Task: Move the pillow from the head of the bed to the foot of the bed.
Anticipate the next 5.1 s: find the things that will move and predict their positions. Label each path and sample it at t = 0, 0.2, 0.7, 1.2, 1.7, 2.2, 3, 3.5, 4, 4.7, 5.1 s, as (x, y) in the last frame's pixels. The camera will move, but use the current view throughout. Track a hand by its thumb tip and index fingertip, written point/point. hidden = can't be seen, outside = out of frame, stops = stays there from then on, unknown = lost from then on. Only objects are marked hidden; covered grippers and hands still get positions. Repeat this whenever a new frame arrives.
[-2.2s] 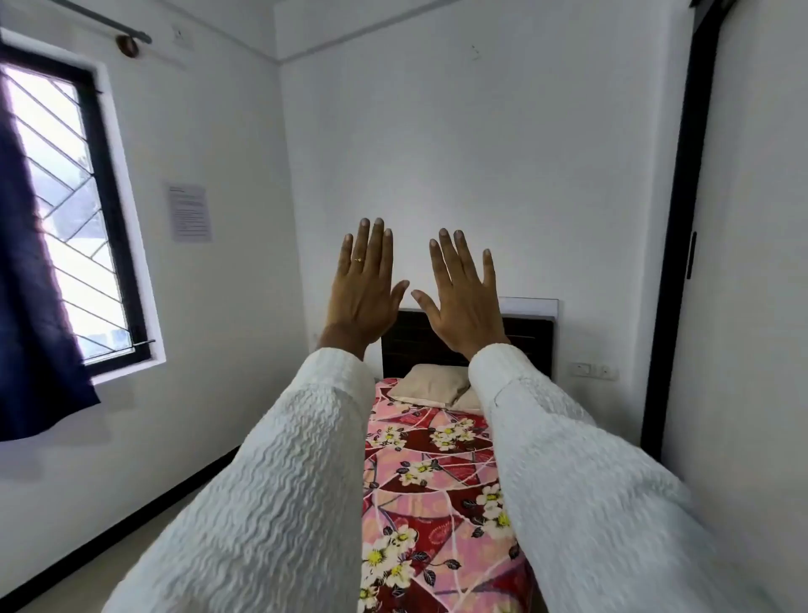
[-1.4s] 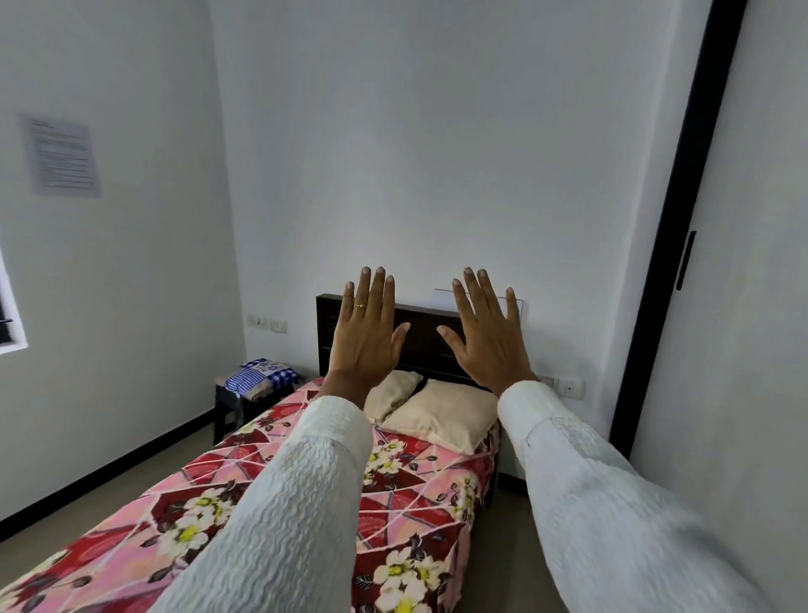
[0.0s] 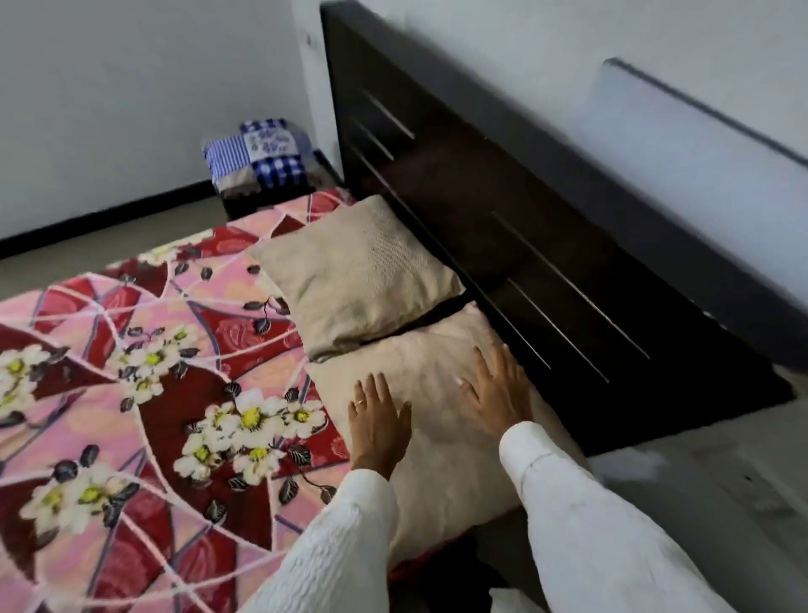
beige square pillow: (436, 423) (439, 417) (434, 421) (407, 443) outside outside outside outside outside stops
left hand: (405, 396)/(374, 368) (410, 405)/(364, 389) (409, 405)/(337, 410) (355, 444)/(295, 455) outside outside outside outside outside (173, 612)/(197, 555) (311, 403)/(314, 380)
right hand: (458, 379)/(474, 367) (476, 392)/(491, 363) (468, 392)/(497, 349) (446, 417)/(487, 376) outside/(185, 515) outside outside outside outside outside/(222, 586) (355, 395)/(376, 386)

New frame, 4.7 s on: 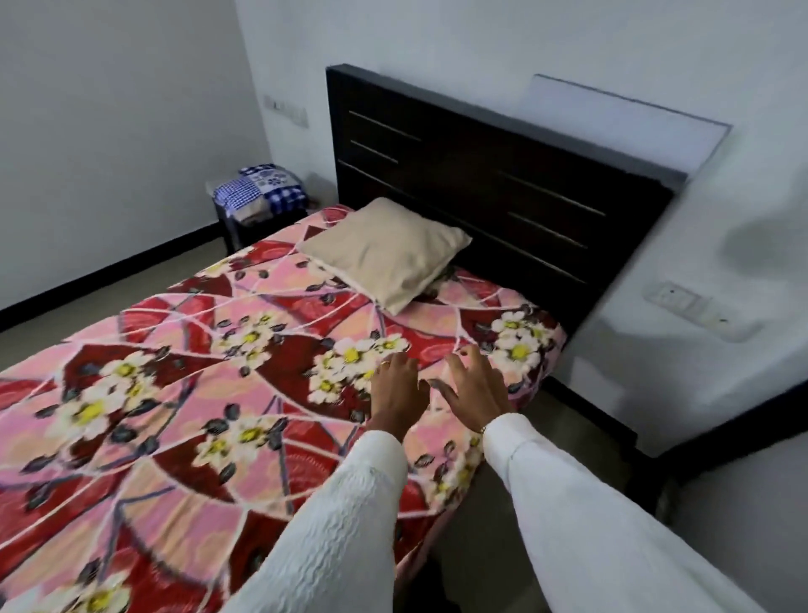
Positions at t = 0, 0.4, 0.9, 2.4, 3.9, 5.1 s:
beige square pillow: (385, 250) (385, 250) (393, 245) (225, 357) outside hidden
left hand: (422, 378)/(415, 359) (429, 289)/(420, 281) (391, 248)/(364, 253) (214, 403)/(124, 437) outside outside
right hand: (438, 379)/(447, 352) (456, 276)/(464, 273) (417, 234)/(421, 218) (263, 347)/(262, 280) outside outside

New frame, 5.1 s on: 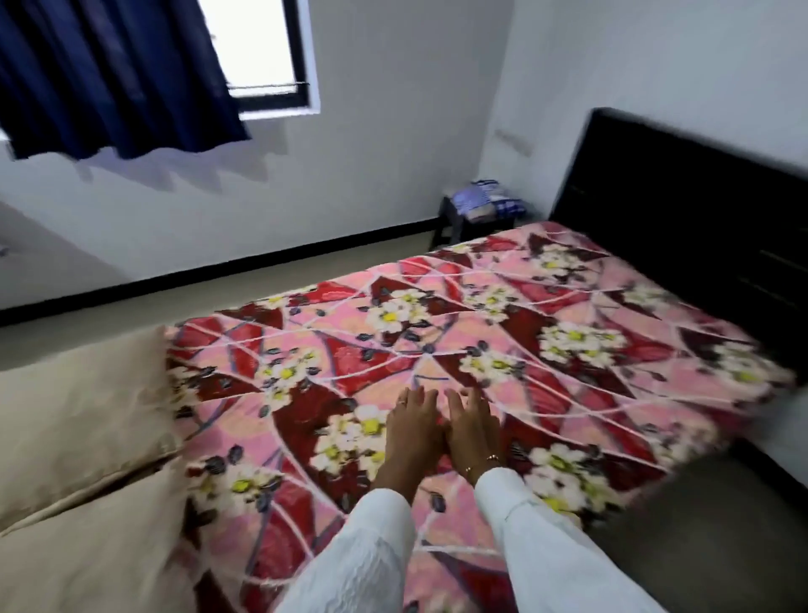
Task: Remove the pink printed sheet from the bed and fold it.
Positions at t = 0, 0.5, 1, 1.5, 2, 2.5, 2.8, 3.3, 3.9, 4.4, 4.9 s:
pink floral printed sheet: (442, 360) (442, 360) (442, 360) (442, 360) (672, 316) (683, 312) (687, 310) (664, 318) (659, 318) (629, 307) (366, 379)
left hand: (442, 436)/(433, 402) (735, 421)/(740, 392) (778, 377)/(785, 364) (752, 361)/(766, 348) (751, 357)/(754, 347) (753, 358)/(749, 348) (764, 359)/(771, 348) (750, 361)/(752, 358) (762, 361)/(771, 354) (694, 356)/(687, 358) (691, 309)/(678, 310)
right hand: (447, 415)/(446, 385) (746, 423)/(749, 407) (797, 385)/(800, 378) (753, 366)/(757, 362) (760, 364)/(763, 358) (752, 363)/(751, 358) (776, 351)/(788, 352) (765, 367)/(764, 362) (760, 357)/(773, 363) (701, 359)/(692, 360) (686, 320)/(685, 307)

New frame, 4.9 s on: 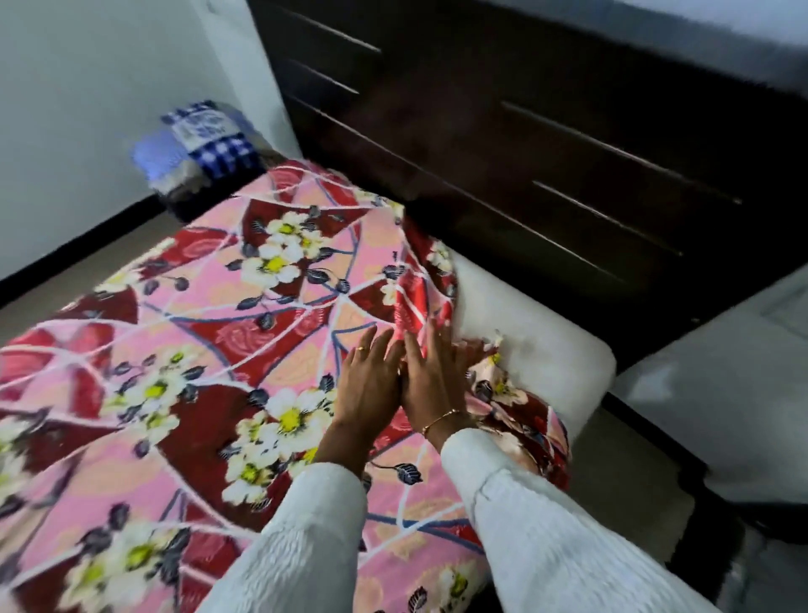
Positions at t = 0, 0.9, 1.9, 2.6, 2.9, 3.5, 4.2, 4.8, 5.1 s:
left hand: (397, 371)/(396, 355) outside unknown
right hand: (410, 374)/(409, 342) outside unknown

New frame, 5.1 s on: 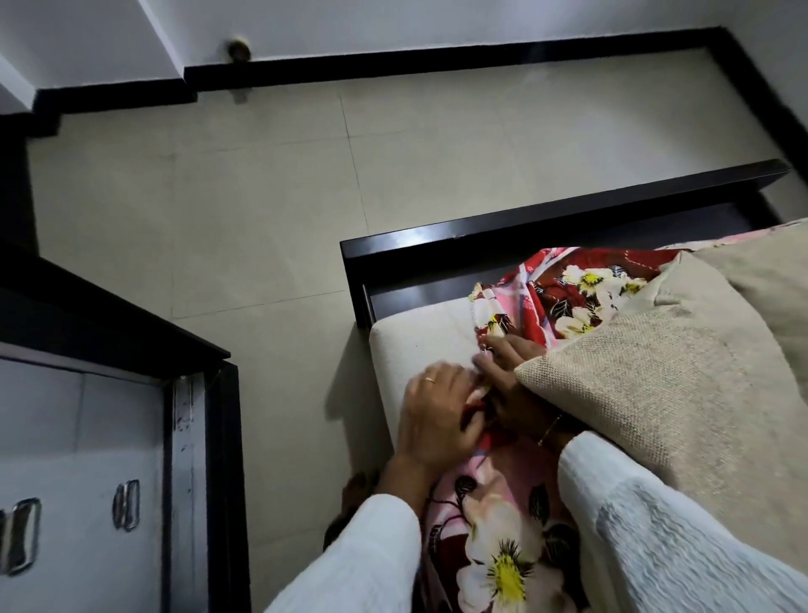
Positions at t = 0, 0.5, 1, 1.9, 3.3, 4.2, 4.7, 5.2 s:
pink floral printed sheet: (499, 499) outside outside outside outside outside outside outside
left hand: (480, 411)/(472, 381) (398, 342)/(397, 315) (417, 176)/(423, 179) outside outside outside outside outside
right hand: (479, 376)/(479, 363) (406, 339)/(407, 315) (432, 175)/(441, 176) outside/(680, 0) (803, 218)/outside outside outside outside

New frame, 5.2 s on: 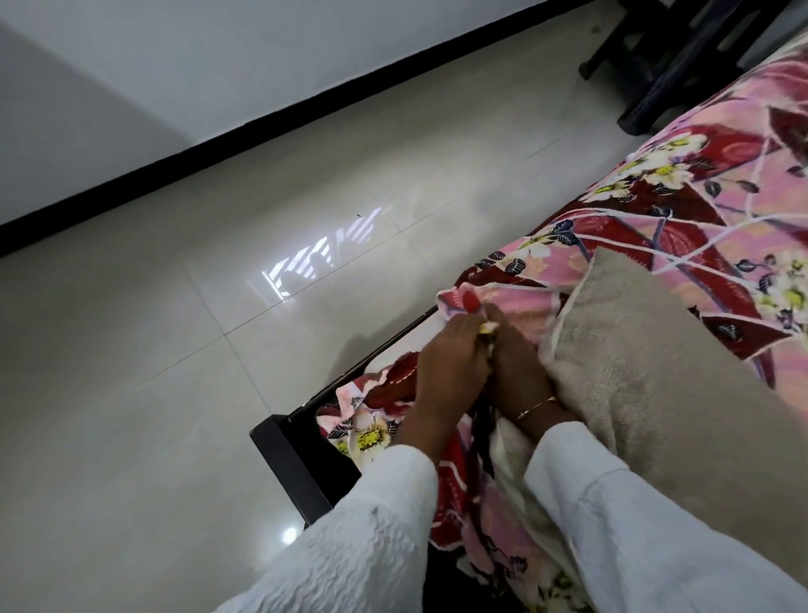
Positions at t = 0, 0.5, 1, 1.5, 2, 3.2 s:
pink floral printed sheet: (707, 221) (683, 228) outside outside stops
left hand: (482, 337)/(481, 323) (407, 397)/(409, 389) (577, 359)/(581, 338) (448, 332)/(454, 288) (361, 4)/outside outside
right hand: (468, 340)/(479, 302) (423, 388)/(413, 383) (583, 349)/(570, 321) (481, 351)/(480, 290) (392, 133)/(419, 43) outside

